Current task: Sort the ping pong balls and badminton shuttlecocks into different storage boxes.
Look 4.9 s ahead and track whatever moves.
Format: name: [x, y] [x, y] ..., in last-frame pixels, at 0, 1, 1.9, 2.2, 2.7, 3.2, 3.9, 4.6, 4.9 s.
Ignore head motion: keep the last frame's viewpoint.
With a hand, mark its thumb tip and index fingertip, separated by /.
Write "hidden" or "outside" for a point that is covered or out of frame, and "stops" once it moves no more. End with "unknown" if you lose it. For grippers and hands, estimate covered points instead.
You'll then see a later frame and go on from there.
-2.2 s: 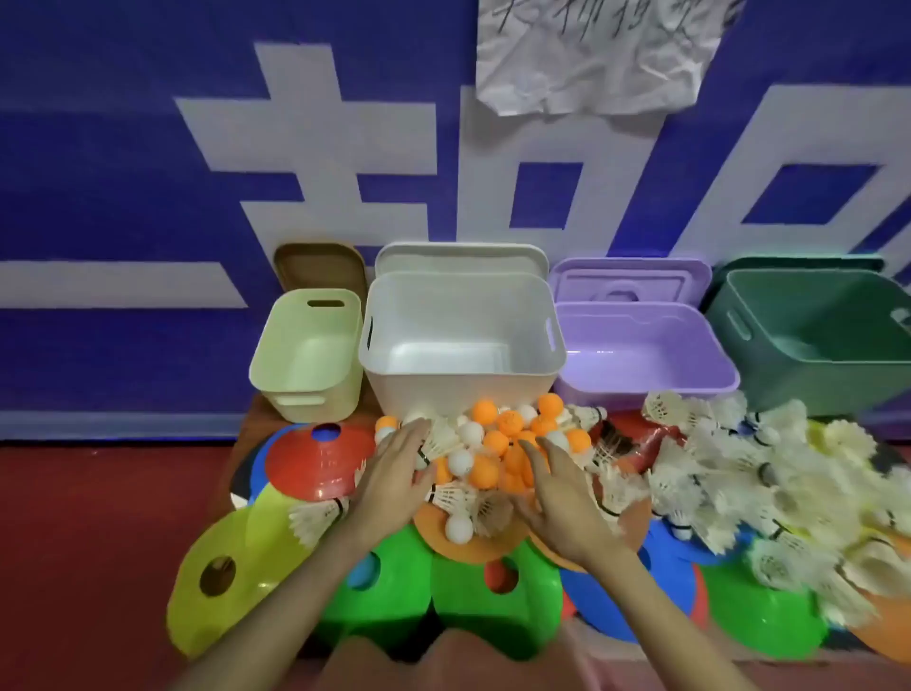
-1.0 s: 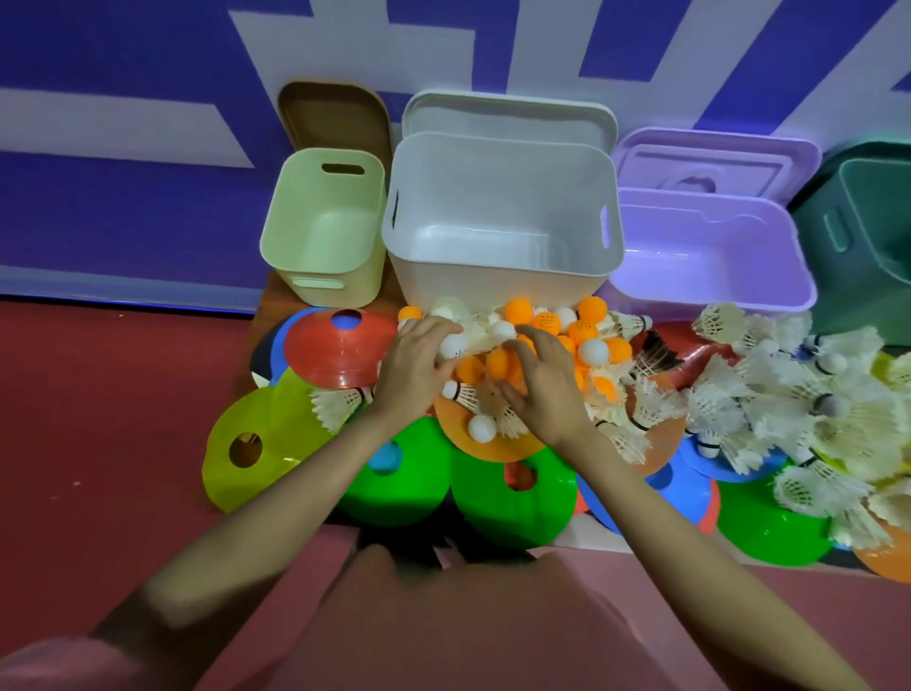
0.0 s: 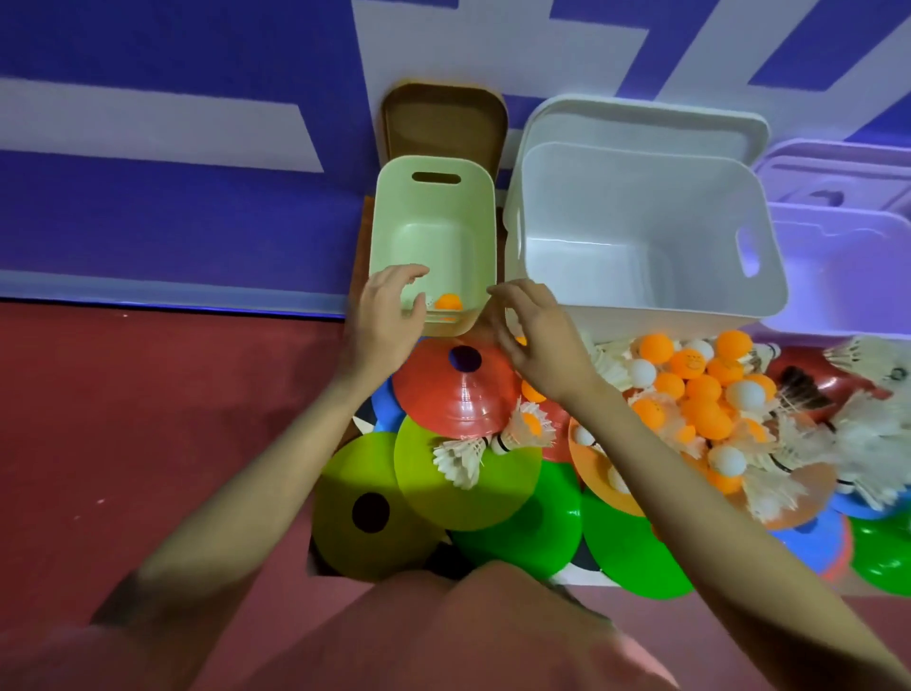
white ping pong ball: [419, 281] [444, 293] hidden hidden hidden hidden hidden hidden hidden
white ping pong ball: hidden [526, 363] [462, 286] [419, 259] hidden hidden hidden hidden hidden
orange ping pong ball: [520, 347] [520, 347] [535, 330] [462, 276] hidden hidden hidden hidden hidden
orange ping pong ball: [534, 390] [534, 390] [534, 390] [534, 390] [534, 390] [528, 347] [519, 347] [425, 263] [435, 298]
orange ping pong ball: [531, 423] [531, 423] [531, 423] [531, 423] [531, 423] [527, 420] [574, 410] [468, 284] hidden
left hand: [418, 293]/[424, 268] [514, 357]/[520, 343] [459, 301]/[449, 278] [422, 266]/[411, 242] [446, 306]/[458, 297] [507, 354]/[507, 342] [521, 355]/[511, 342] [430, 270]/[419, 238] [438, 277]/[437, 254]
right hand: [495, 320]/[491, 293] [548, 410]/[536, 381] [543, 344]/[551, 312] [472, 294]/[471, 260] [544, 389]/[542, 378] [531, 432]/[520, 417] [571, 417]/[574, 390] [472, 294]/[471, 265] [525, 353]/[516, 332]

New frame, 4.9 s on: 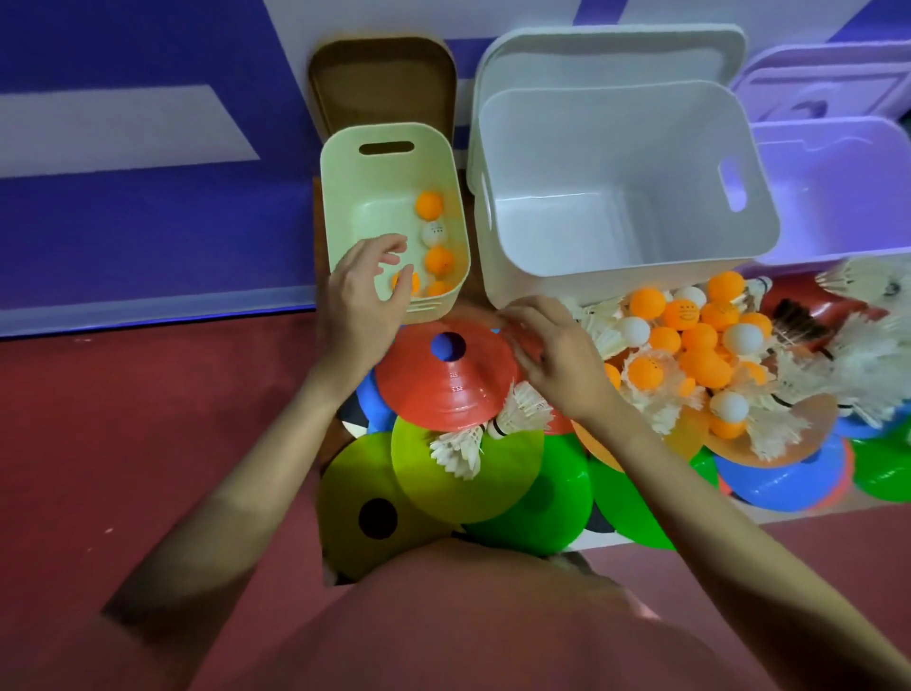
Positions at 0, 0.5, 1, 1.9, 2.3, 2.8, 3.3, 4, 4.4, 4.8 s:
white ping pong ball: [561, 322] [561, 322] [565, 327] [572, 337] [392, 265] hidden hidden hidden hidden hidden
orange ping pong ball: [609, 376] [607, 378] [614, 377] [645, 374] [490, 291] hidden hidden hidden hidden hidden
white ping pong ball: [633, 331] [633, 331] [633, 331] [633, 331] [633, 331] [633, 331] [633, 331] [642, 336] [646, 334] [543, 297]
orange ping pong ball: hidden hidden hidden hidden hidden hidden hidden [712, 370] [721, 371] [625, 361]
left hand: [406, 267]/[401, 241] [531, 342]/[538, 317] [574, 329]/[572, 318] [572, 346]/[575, 322] [400, 280]/[390, 257] [396, 267]/[393, 243] [587, 333]/[591, 312] [628, 339]/[648, 316] [638, 344]/[653, 317] [537, 316]/[540, 282]
right hand: [513, 336]/[500, 313] [600, 392]/[619, 364] [603, 396]/[621, 373] [633, 382]/[649, 358] [492, 310]/[491, 275] [487, 309]/[480, 279] [688, 378]/[688, 354] [709, 387]/[706, 352] [712, 382]/[717, 350] [623, 378]/[629, 345]

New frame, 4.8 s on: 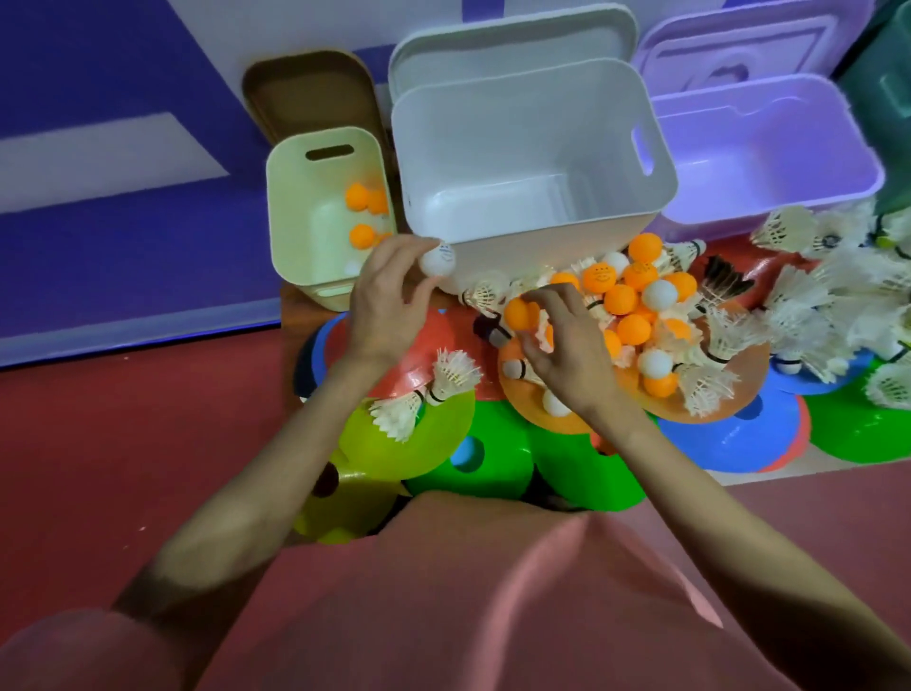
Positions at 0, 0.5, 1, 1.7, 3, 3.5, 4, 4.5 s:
white ping pong ball: [437, 259] [297, 234] hidden hidden hidden hidden hidden hidden
orange ping pong ball: [521, 315] [350, 233] hidden hidden hidden hidden hidden hidden
orange ping pong ball: [569, 335] [569, 335] [569, 335] [569, 335] [338, 250] [327, 272] hidden hidden
orange ping pong ball: [564, 281] [564, 281] [564, 281] [560, 288] [421, 274] hidden hidden hidden
left hand: [431, 277]/[430, 245] [298, 240]/[290, 217] [371, 248]/[375, 227] [521, 327]/[534, 313] [350, 258]/[331, 241] [334, 262]/[328, 242] [500, 353]/[508, 337] [563, 421]/[571, 390]
right hand: [520, 330]/[525, 300] [366, 250]/[354, 220] [470, 308]/[468, 283] [577, 292]/[572, 280] [428, 288]/[419, 261] [400, 267]/[392, 244] [611, 338]/[608, 320] [657, 378]/[671, 350]

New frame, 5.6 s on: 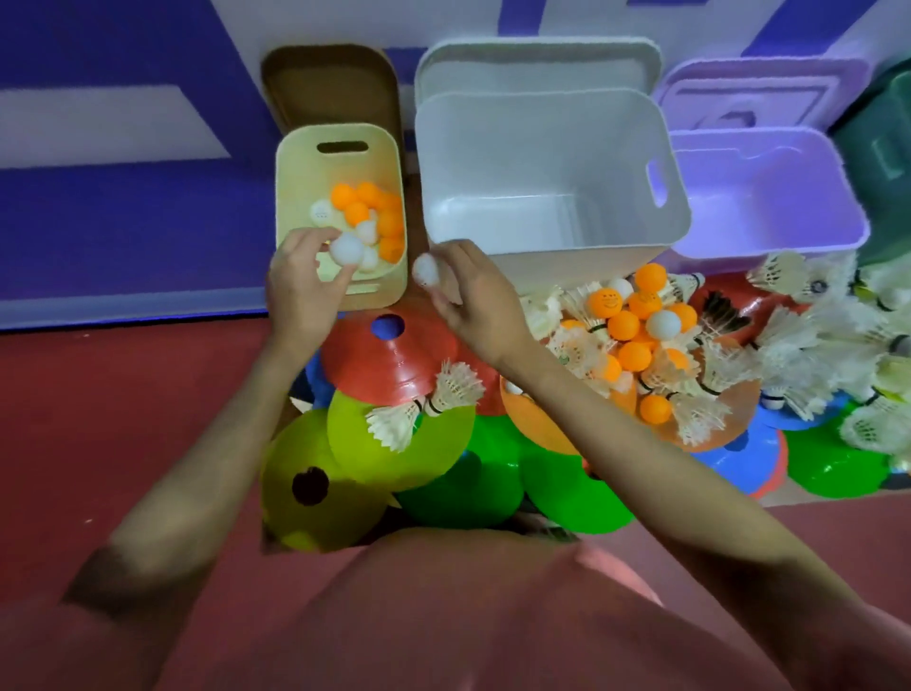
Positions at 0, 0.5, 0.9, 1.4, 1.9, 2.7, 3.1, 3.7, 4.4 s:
orange ping pong ball with logo: [605, 302] [605, 302] [605, 302] [610, 303] [587, 298] hidden hidden hidden hidden
left hand: [353, 265]/[339, 240] [361, 260]/[357, 240] [490, 312]/[494, 292] [617, 311]/[623, 279] [596, 309]/[598, 279] [331, 252]/[312, 217] [401, 264]/[404, 237] [620, 355]/[626, 328] [641, 371]/[640, 339]
right hand: [430, 286]/[433, 258] [430, 265]/[431, 240] [620, 316]/[624, 296] [661, 329]/[680, 302] [646, 317]/[658, 298] [381, 239]/[378, 210] [500, 281]/[497, 265] [696, 360]/[700, 344] [673, 356]/[688, 355]

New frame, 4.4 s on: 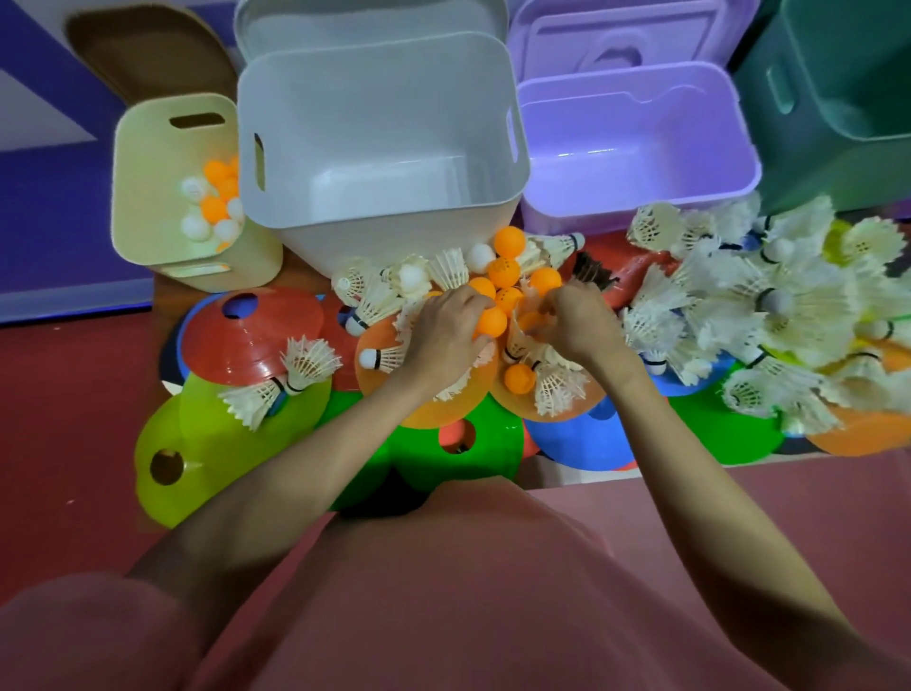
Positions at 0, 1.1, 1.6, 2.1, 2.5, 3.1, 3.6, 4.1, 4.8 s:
orange ping pong ball: [491, 322] [152, 226] hidden hidden hidden hidden hidden hidden hidden
orange ping pong ball: [532, 321] [179, 205] hidden hidden hidden hidden hidden hidden hidden
orange ping pong ball: [467, 340] [467, 340] [467, 340] [467, 340] [472, 343] [482, 340] [302, 278] [147, 230] hidden
orange ping pong ball: [518, 379] [518, 379] [518, 379] [521, 381] [520, 377] [523, 356] [411, 306] [202, 205] hidden
left hand: [489, 340]/[488, 305] [154, 235]/[136, 206] [222, 259]/[228, 236] [409, 325]/[419, 304] [475, 351]/[484, 326] [468, 336]/[464, 334] [298, 291]/[287, 263] [144, 234]/[126, 206] [285, 248]/[294, 231]
right hand: [530, 323]/[549, 320] [177, 213]/[179, 176] [332, 292]/[331, 266] [513, 376]/[520, 355] [521, 399]/[528, 378] [520, 373]/[539, 351] [394, 322]/[409, 289] [188, 224]/[185, 188] [434, 281]/[435, 253]

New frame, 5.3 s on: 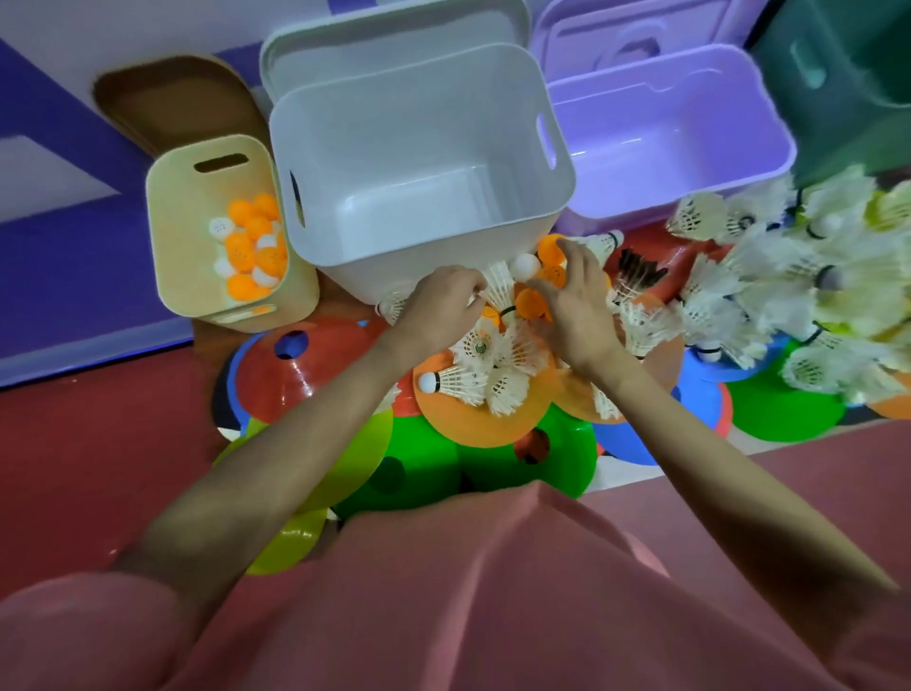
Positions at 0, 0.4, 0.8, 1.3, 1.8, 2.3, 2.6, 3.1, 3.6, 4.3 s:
orange ping pong ball: [488, 316] [482, 310] [476, 303] [467, 294] [203, 267] hidden hidden hidden hidden hidden
orange ping pong ball: [530, 302] [537, 308] [550, 314] [532, 298] [272, 260] hidden hidden hidden hidden hidden
orange ping pong ball: [552, 279] [552, 279] [552, 279] [552, 279] [552, 279] [552, 279] [552, 279] [552, 279] [555, 280] [385, 289]
orange ping pong ball: [590, 284] [590, 284] [590, 284] [590, 284] [590, 284] [590, 284] [590, 284] [597, 285] [590, 281] [494, 291]
left hand: [479, 294]/[480, 293] [487, 303]/[492, 297] [489, 306]/[491, 293] [469, 303]/[456, 283] [211, 272]/[180, 258] [229, 277]/[223, 262] [349, 281]/[354, 265] [544, 293]/[542, 262] [560, 288]/[551, 262] [390, 305]/[371, 280]
right hand: [541, 327]/[536, 284] [548, 326]/[543, 288] [558, 334]/[558, 296] [531, 315]/[543, 281] [275, 277]/[276, 244] [315, 281]/[309, 257] [465, 309]/[467, 289] [601, 276]/[610, 259] [591, 278]/[610, 277] [480, 298]/[493, 274]

